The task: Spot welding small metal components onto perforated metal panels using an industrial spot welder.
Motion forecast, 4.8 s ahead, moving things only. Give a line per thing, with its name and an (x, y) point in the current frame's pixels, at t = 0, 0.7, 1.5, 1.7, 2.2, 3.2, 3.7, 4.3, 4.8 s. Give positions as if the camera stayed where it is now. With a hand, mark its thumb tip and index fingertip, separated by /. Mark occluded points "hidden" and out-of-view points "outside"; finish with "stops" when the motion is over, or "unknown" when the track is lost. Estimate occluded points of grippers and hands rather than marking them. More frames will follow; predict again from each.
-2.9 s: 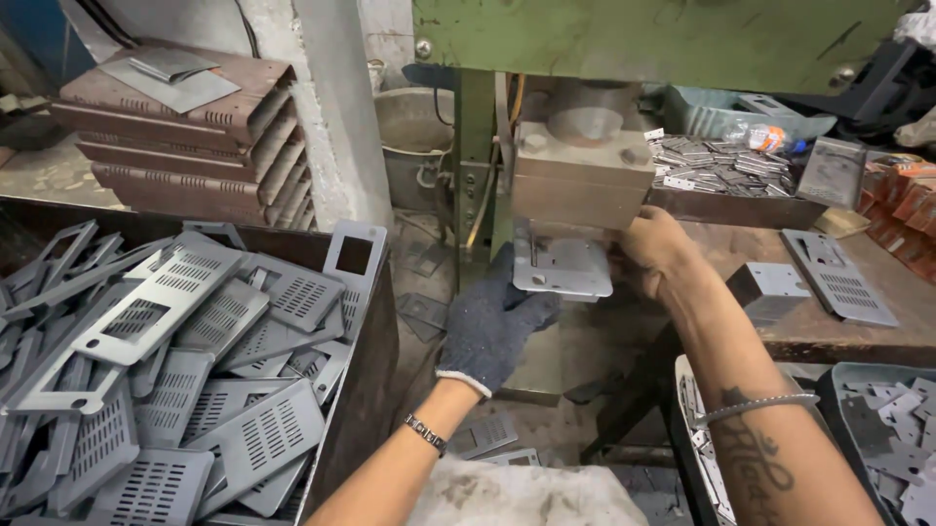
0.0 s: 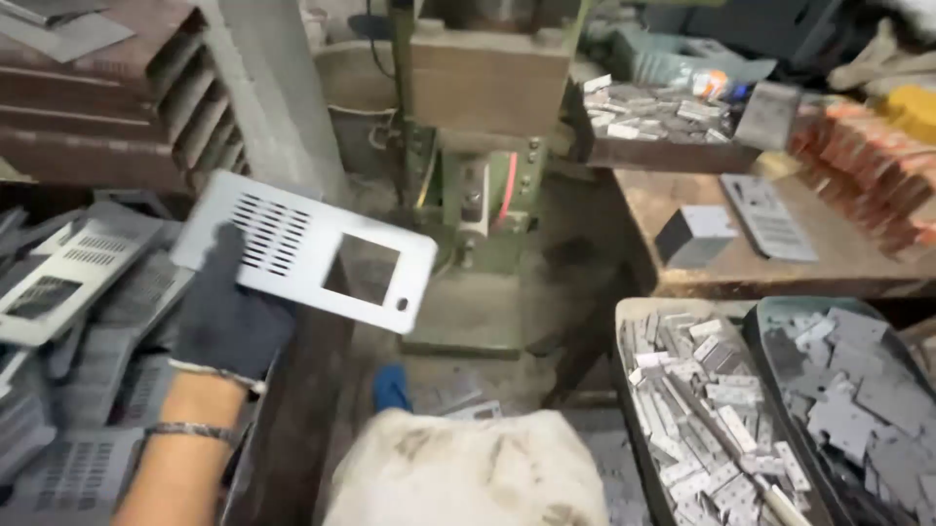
gray vented panel with square window: (304, 251) (393, 272) (443, 305) (448, 309) (449, 310) (462, 302) (456, 299) (450, 278) (460, 183)
small steel hinge: hidden hidden (555, 305) (506, 329) (507, 345) (508, 333) (506, 330) (506, 303) (516, 193)
left hand: (244, 238)/(271, 212) (370, 288)/(385, 254) (462, 356)/(468, 324) (468, 366)/(469, 335) (466, 370)/(470, 344) (460, 345)/(465, 308) (449, 337)/(448, 294) (444, 310)/(443, 277) (463, 198)/(461, 193)
right hand: (734, 401)/(703, 366) (685, 393)/(672, 365) (573, 313)/(566, 288) (525, 339)/(520, 319) (513, 353)/(509, 336) (562, 362)/(554, 350) (559, 354)/(554, 342) (565, 328)/(557, 318) (568, 209)/(569, 211)

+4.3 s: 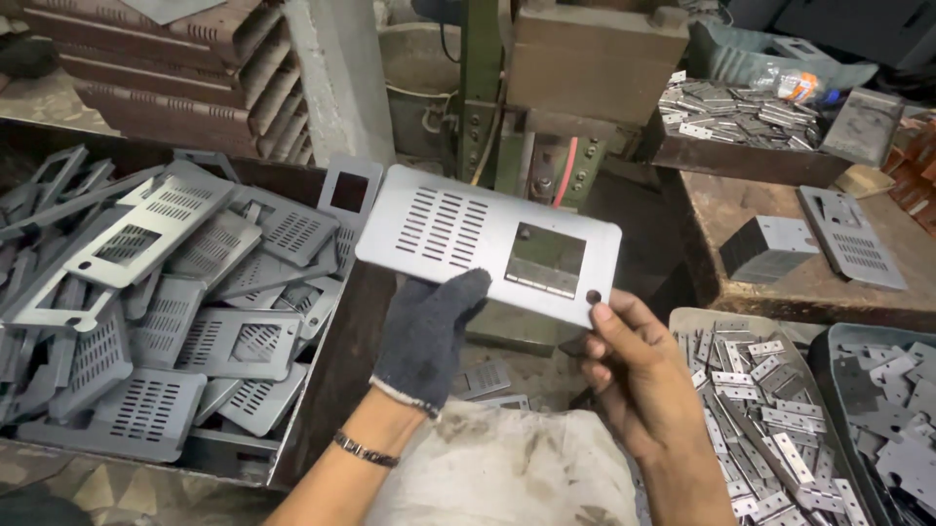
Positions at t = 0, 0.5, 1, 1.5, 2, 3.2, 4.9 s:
gray vented panel with square window: (490, 245) (508, 146) (502, 149) (507, 151) (514, 157) (485, 155) (490, 392)
small steel hinge: (543, 278) (561, 163) (563, 167) (565, 164) (575, 169) hidden (456, 417)
left hand: (477, 279)/(478, 244) (504, 163)/(502, 159) (499, 155)/(505, 160) (459, 150)/(462, 135) (471, 151)/(472, 162) (460, 155)/(469, 148) (441, 453)/(467, 397)
right hand: (601, 310)/(592, 299) (615, 185)/(615, 188) (608, 177)/(604, 178) (618, 181)/(618, 185) (633, 185)/(629, 185) (692, 219)/(696, 223) (782, 245)/(844, 239)

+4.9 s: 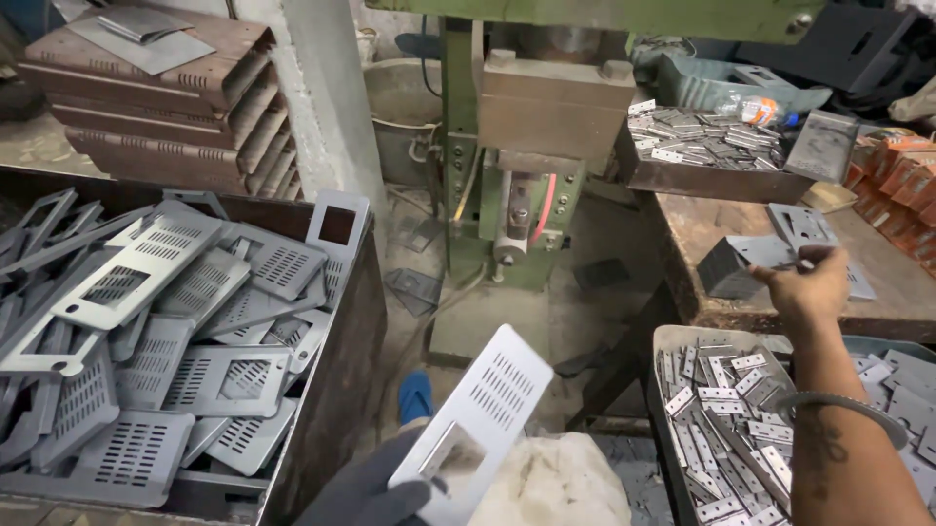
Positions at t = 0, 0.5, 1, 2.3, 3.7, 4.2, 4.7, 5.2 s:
gray vented panel with square window: (471, 427) (542, 328) (554, 307) (546, 308) (555, 247) (538, 229) stops
small steel hinge: (437, 454) (514, 353) (520, 332) (509, 330) (513, 256) (504, 224) stops
small gray square cover plate: (763, 253) (585, 315) (548, 344) (530, 342) (535, 272) (530, 235) stops
left hand: (423, 492)/(448, 433) (500, 383)/(514, 346) (512, 362)/(529, 329) (502, 359)/(513, 333) (512, 286)/(525, 271) (505, 239)/(512, 229) (511, 256)/(507, 227) (513, 247)/(502, 217)
right hand: (750, 266)/(806, 259) (606, 350)/(638, 300) (561, 389)/(585, 321) (572, 328)/(572, 321) (588, 255)/(589, 245) (574, 210)/(568, 207) (576, 210)/(577, 208) (580, 200)/(577, 195)

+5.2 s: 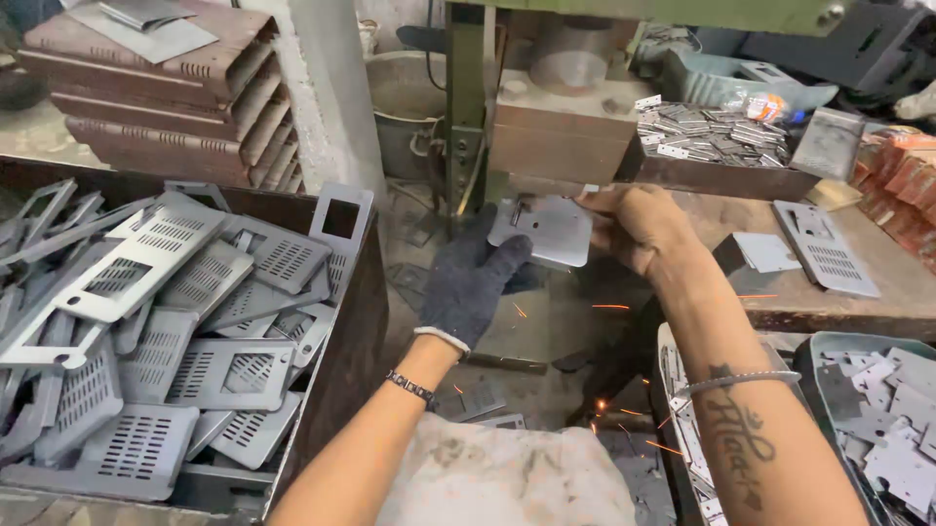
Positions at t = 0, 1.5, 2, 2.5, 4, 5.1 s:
gray vented panel with square window: (543, 224) (667, 270) hidden hidden hidden hidden
gray vented panel with square window: (230, 374) (230, 374) (236, 373) (181, 277) (500, 405) (529, 290)
small steel hinge: hidden hidden hidden hidden (521, 347) (574, 297)
small gray square cover plate: (550, 225) (668, 300) hidden hidden hidden hidden
left hand: (523, 241)/(510, 210) (475, 340)/(475, 290) (285, 392)/(288, 342) (345, 351)/(344, 333) (503, 315)/(510, 317) (487, 340)/(502, 324)
right hand: (589, 194)/(585, 189) (714, 279)/(692, 273) unknown

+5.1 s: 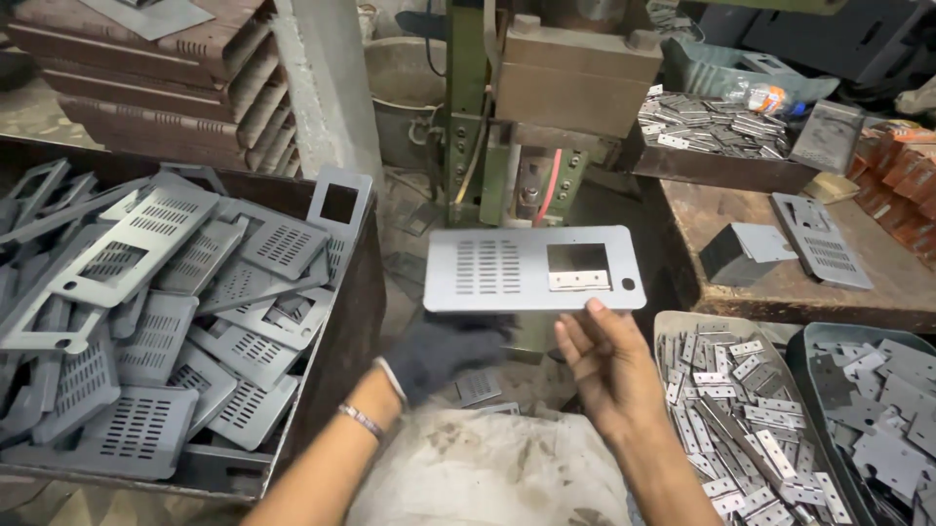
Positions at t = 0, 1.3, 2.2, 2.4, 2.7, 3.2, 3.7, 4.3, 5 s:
gray vented panel with square window: (535, 269) (504, 240) (493, 145) (496, 152) (496, 151) (499, 152) (512, 158) (486, 151) (469, 152)
small steel hinge: (578, 279) (548, 285) (542, 166) (541, 174) (545, 174) (551, 176) (560, 177) (526, 173) hidden
left hand: (490, 321)/(505, 306) (487, 283)/(497, 272) (490, 165)/(495, 165) (492, 169)/(490, 165) (493, 173)/(487, 166) (450, 162)/(456, 161) (467, 165)/(467, 174) (434, 161)/(441, 153) (427, 166)/(430, 154)
right hand: (594, 304)/(593, 293) (596, 311)/(590, 302) (596, 184)/(593, 184) (592, 185)/(586, 184) (593, 184)/(586, 185) (596, 188)/(595, 190) (612, 189)/(609, 191) (589, 191)/(587, 193) (732, 228)/(762, 226)

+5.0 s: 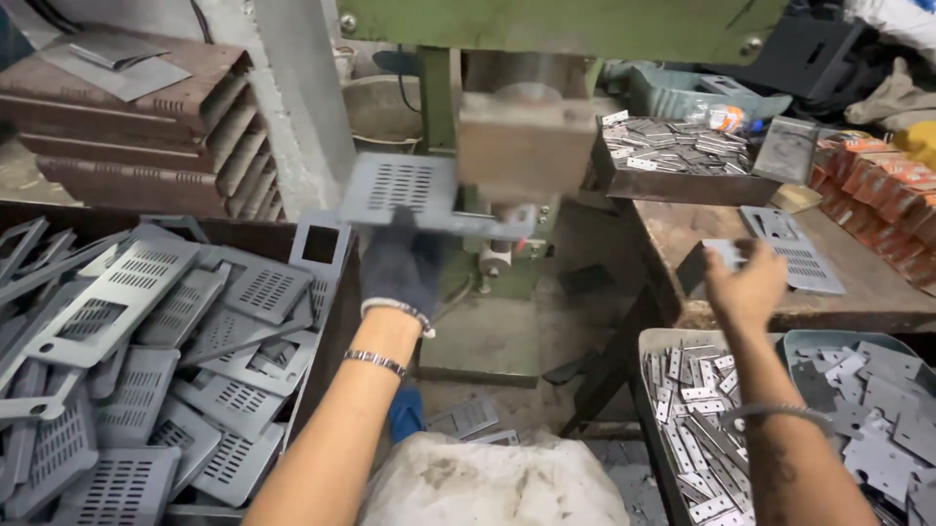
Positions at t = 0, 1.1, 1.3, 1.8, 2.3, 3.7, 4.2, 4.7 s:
gray vented panel with square window: (439, 200) (463, 363) (468, 395) (524, 304) (543, 323) (552, 294) (547, 254) (531, 233)
small steel hinge: hidden hidden (440, 415) (487, 325) (503, 337) (505, 309) (502, 249) (487, 224)
small gray square cover plate: (727, 256) (664, 250) (549, 319) (515, 341) (528, 357) (528, 332) (523, 276) (514, 242)
right hand: (707, 251)/(736, 247) (670, 278)/(707, 255) (563, 360)/(590, 303) (527, 385)/(558, 314) (563, 344)/(571, 334) (574, 319)/(588, 307) (572, 261)/(581, 257) (556, 223)/(567, 226)

